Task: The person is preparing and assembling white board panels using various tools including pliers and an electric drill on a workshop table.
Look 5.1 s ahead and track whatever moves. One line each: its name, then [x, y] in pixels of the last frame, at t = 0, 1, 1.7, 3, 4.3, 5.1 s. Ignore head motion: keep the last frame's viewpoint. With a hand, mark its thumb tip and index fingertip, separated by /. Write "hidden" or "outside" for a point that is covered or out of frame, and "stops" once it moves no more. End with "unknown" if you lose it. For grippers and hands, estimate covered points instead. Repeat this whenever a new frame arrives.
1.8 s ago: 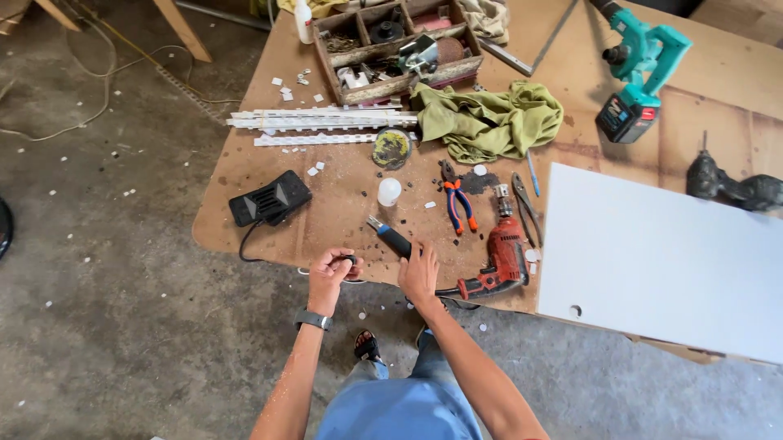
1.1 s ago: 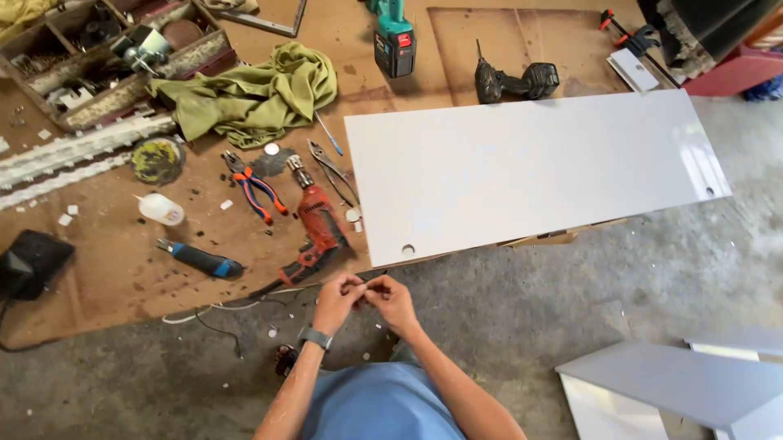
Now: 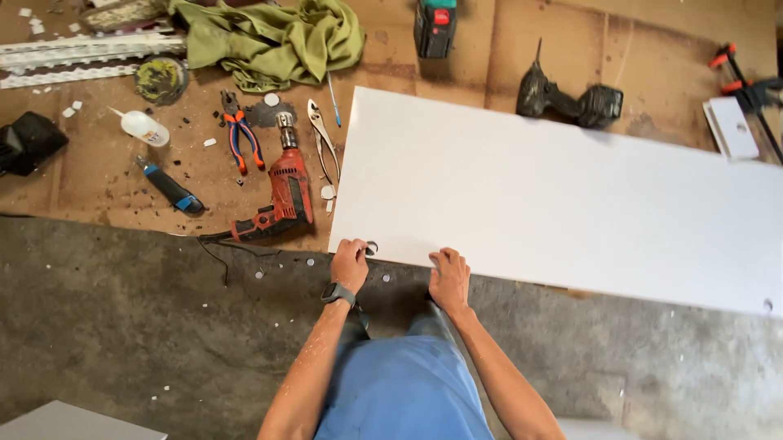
black plastic ring insert: [369, 248] [357, 270] stops
left hand: [363, 249]/[364, 246] [362, 271]/[354, 268] [357, 269]/[349, 269] [358, 270]/[337, 258] [354, 269]/[340, 257] [373, 270]/[369, 274]
right hand: [434, 272]/[431, 256] [448, 244]/[445, 244] stops

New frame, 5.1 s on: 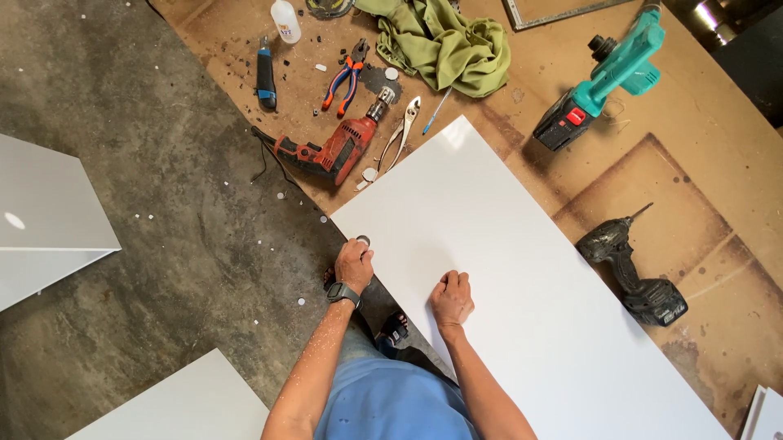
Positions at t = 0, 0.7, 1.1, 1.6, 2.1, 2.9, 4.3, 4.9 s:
orange and blue pliers: [347, 77] [347, 77] [347, 77] [369, 41] [379, 46] outside [298, 18] outside
black plastic ring insert: [362, 241] [384, 233] stops
left hand: [371, 251]/[366, 252] [361, 272]/[368, 249] [347, 133]/[356, 126] outside outside outside outside outside
right hand: [445, 283]/[444, 282] [451, 288]/[447, 286] [407, 176]/[407, 170] [345, 80]/[370, 77] [359, 82]/[377, 85] [350, 44]/[352, 30] [295, 61]/[298, 50] [297, 36]/[308, 6]

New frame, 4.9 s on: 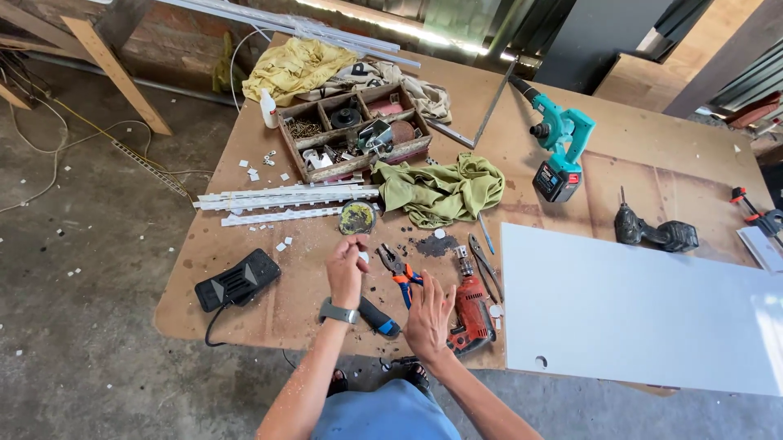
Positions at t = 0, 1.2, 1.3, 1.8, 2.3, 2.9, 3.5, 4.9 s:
orange and blue pliers: [401, 275] [417, 303] [416, 305] [418, 298] [397, 288] [385, 279] [373, 272] [372, 268]
black plastic ring insert: [362, 248] [395, 263] [392, 266] [378, 254] [376, 259] [370, 250] [361, 243] [347, 241]
left hand: [355, 245]/[366, 239] [400, 267]/[403, 265] [396, 269]/[397, 270] [379, 258]/[377, 245] [377, 257]/[381, 252] [371, 252]/[368, 246] [365, 246]/[362, 243] [342, 245]/[344, 230]
right hand: [419, 309]/[416, 283] [427, 341]/[407, 313] [425, 344]/[406, 319] [423, 338]/[408, 309] [402, 328]/[392, 296] [391, 323]/[386, 283] [379, 321]/[379, 274] [377, 307]/[365, 277]

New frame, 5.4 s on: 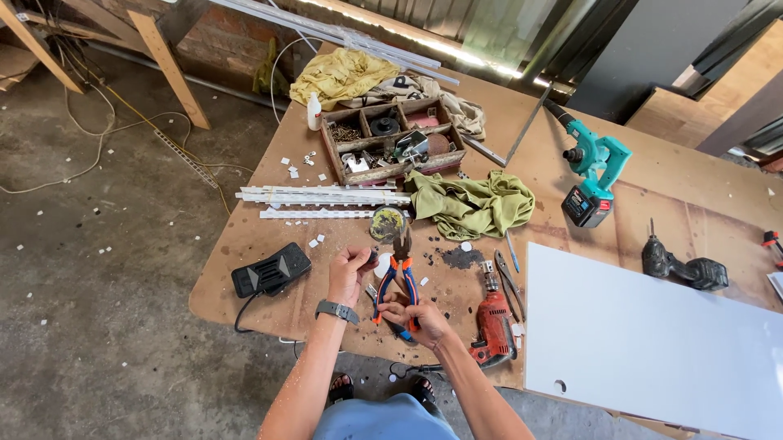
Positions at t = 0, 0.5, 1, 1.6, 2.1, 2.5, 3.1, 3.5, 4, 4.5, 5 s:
blue and black utility knife: [393, 323] [393, 323] [393, 323] [393, 323] [393, 323] [393, 323] [393, 323] [393, 323] [393, 323] [393, 323] [387, 290]
orange and blue pliers: [399, 271] [393, 275] [388, 276] [377, 273] [385, 268] [379, 272] [375, 280] [373, 275] [372, 274] [431, 277] [450, 284]
black plastic ring insert: [372, 260] [387, 248] [361, 251] [347, 251] [364, 249] [363, 250] [359, 252] [354, 252] [354, 251] [343, 260] [332, 300]
left hand: [365, 250]/[366, 252] [375, 262]/[392, 247] [363, 253]/[368, 246] [341, 241]/[344, 239] [360, 248]/[361, 242] [360, 244]/[360, 243] [361, 248]/[361, 249] [354, 247]/[354, 248] [355, 250]/[352, 248] [343, 264]/[344, 259] [334, 295]/[335, 296]
right hand: [405, 320]/[391, 279] [397, 325]/[385, 280] [396, 323]/[380, 294] [381, 301]/[386, 265] [391, 300]/[399, 258] [379, 297]/[377, 284] [387, 318]/[379, 301] [381, 310]/[373, 274] [374, 306]/[377, 280] [418, 298]/[440, 288] [398, 308]/[416, 291]

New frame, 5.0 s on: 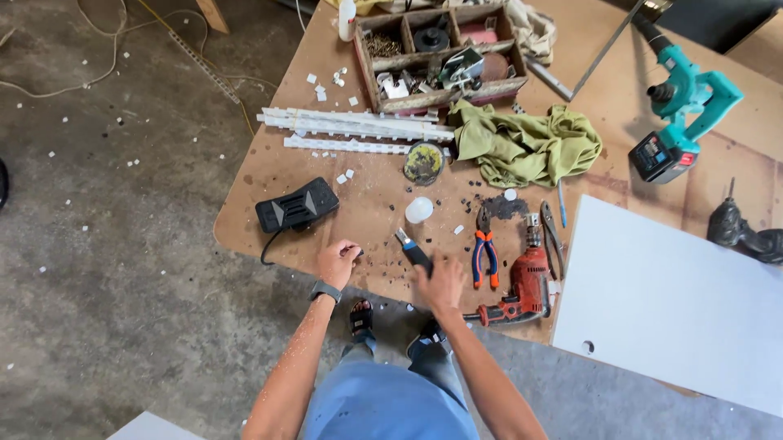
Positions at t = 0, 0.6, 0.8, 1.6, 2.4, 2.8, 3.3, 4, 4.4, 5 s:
blue and black utility knife: [416, 254] [402, 301] [400, 310] [390, 318] [395, 311] [398, 316] [400, 318] [393, 305] [393, 300] [408, 322]
black plastic ring insert: [355, 252] [358, 269] [358, 271] [362, 272] [359, 270] [363, 274] [362, 270] [359, 265] [356, 267] [358, 273]
left hand: [358, 247]/[358, 248] [359, 269]/[358, 267] stops
right hand: [424, 267]/[444, 250] [381, 299]/[375, 309] [375, 300]/[374, 310] [373, 301]/[374, 298] [369, 299]/[379, 294] [370, 303]/[381, 297] [375, 299]/[375, 300] [370, 297]/[382, 289] [367, 296]/[378, 293] [376, 308]/[390, 298]

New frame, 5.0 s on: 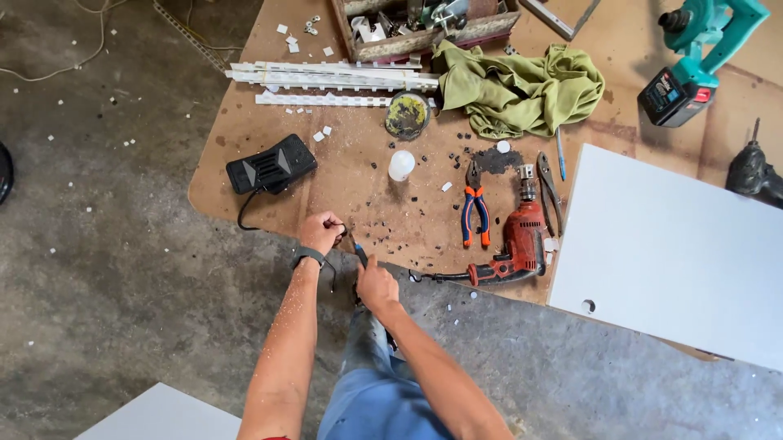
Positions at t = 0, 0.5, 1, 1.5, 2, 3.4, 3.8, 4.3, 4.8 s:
blue and black utility knife: [361, 254] [369, 256] [357, 253] [358, 259] [359, 259] [360, 264] [357, 258] [395, 255] [449, 186]
black plastic ring insert: [341, 230] [337, 239] [344, 238] [346, 242] [346, 243] [346, 244] [344, 241] [345, 246] hidden
left hand: [341, 226]/[341, 227] [338, 237]/[336, 237] [342, 235]/[340, 236] [343, 237]/[337, 241] [344, 240]/[338, 242] [344, 237]/[341, 240] [343, 236]/[340, 238] [342, 241]/[342, 238] [357, 207]/[352, 206]
right hand: [359, 264]/[375, 256] [365, 263]/[376, 262] [356, 262]/[364, 260] [358, 267]/[369, 260] [356, 268]/[370, 260] [358, 273]/[371, 263] [355, 274]/[368, 272] [390, 263]/[402, 259] [439, 212]/[465, 189]

